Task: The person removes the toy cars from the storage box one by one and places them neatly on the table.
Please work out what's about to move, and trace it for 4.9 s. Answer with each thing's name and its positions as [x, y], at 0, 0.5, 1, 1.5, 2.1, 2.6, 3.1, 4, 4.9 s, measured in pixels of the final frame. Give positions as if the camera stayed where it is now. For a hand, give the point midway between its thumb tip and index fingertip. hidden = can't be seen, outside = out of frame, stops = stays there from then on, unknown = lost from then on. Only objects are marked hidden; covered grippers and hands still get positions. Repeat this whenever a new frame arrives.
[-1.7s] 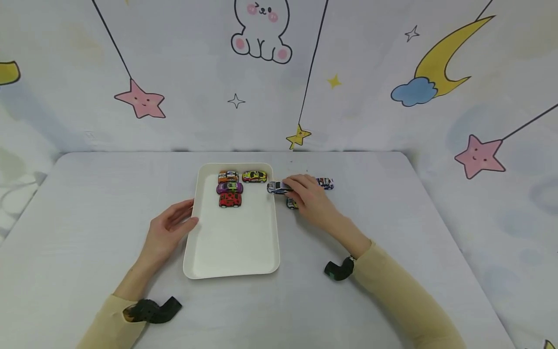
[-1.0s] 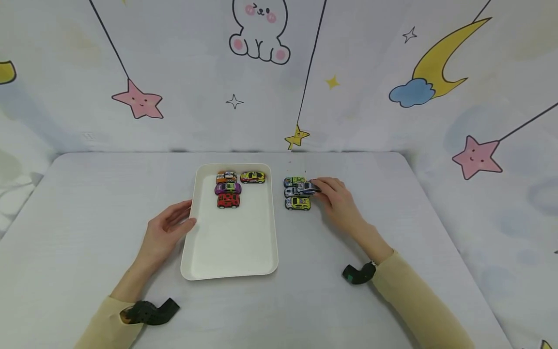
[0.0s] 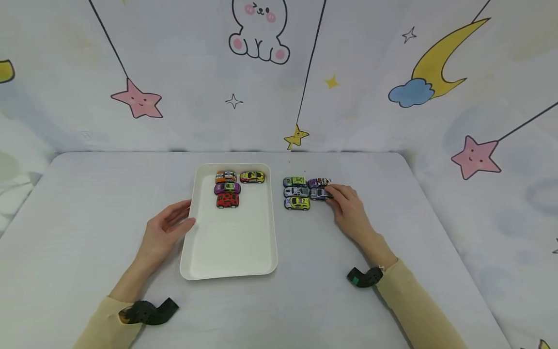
right hand: [329, 193] [328, 195] [328, 194] [327, 192] [286, 192] [257, 187] [254, 179] stops

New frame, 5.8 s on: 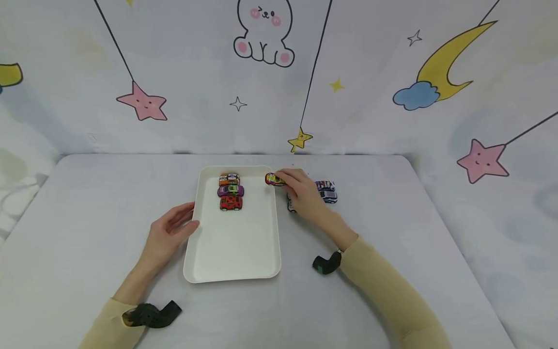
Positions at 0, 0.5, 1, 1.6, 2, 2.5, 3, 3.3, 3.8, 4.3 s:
yellow toy car with pink trim: [276, 179] [298, 187] [315, 195] [323, 203] [326, 206] stops
right hand: [281, 180] [303, 187] [321, 196] [328, 203] [331, 206] [332, 208] [331, 208] [331, 207] [318, 207] [274, 210]

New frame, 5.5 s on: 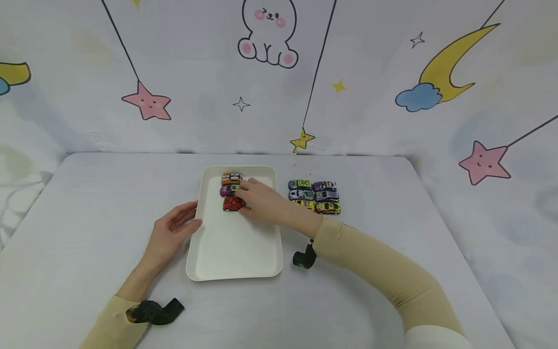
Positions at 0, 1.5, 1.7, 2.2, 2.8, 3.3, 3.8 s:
red toy car: [234, 204] [264, 193] [275, 192] [307, 187] [338, 182] [348, 185] [347, 187]
right hand: [238, 206] [271, 195] [283, 194] [313, 189] [347, 183] [357, 185] [355, 186]

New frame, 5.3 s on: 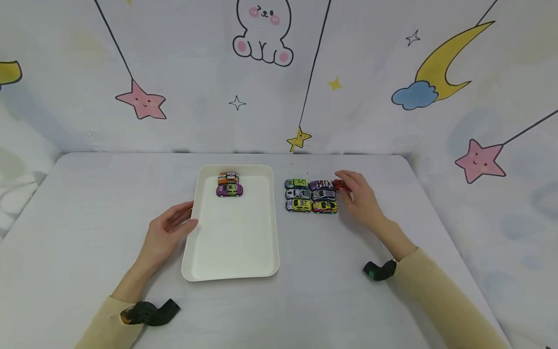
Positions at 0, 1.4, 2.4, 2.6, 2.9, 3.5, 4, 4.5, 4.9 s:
purple and green toy car: [229, 190] [229, 189] [231, 192] [233, 194] [239, 191] [256, 185] [280, 188] [307, 191] [328, 190]
right hand: [341, 181] [235, 190] [239, 194] [241, 194] [247, 193] [266, 185] [291, 189] [317, 191] [339, 192]

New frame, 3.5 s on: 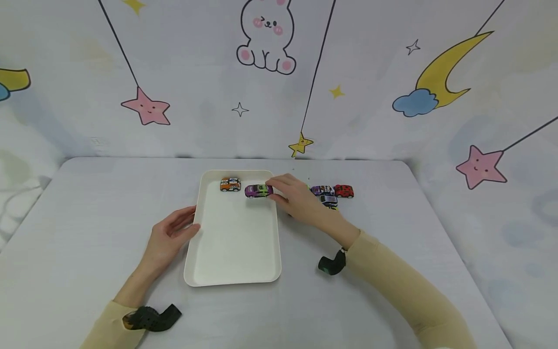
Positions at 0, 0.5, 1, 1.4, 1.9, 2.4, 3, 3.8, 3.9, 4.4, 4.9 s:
purple and green toy car: [258, 191] [283, 194] [309, 197] [330, 196] [344, 198] [351, 199] stops
right hand: [268, 191] [293, 195] [319, 196] [341, 198] [355, 199] [362, 200] [359, 202] [359, 202] [359, 201] [342, 194] [304, 189]

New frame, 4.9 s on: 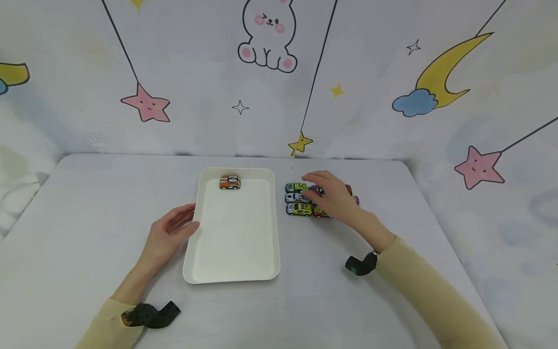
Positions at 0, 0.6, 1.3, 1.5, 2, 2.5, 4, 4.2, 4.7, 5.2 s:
orange and white toy car: [230, 182] [230, 182] [229, 183] [229, 184] [232, 185] [237, 186] [300, 196] [311, 199] [332, 204] [347, 207]
right hand: [304, 187] [250, 181] [231, 183] [232, 184] [237, 185] [242, 188] [307, 199] [317, 201] [340, 205] [355, 209]

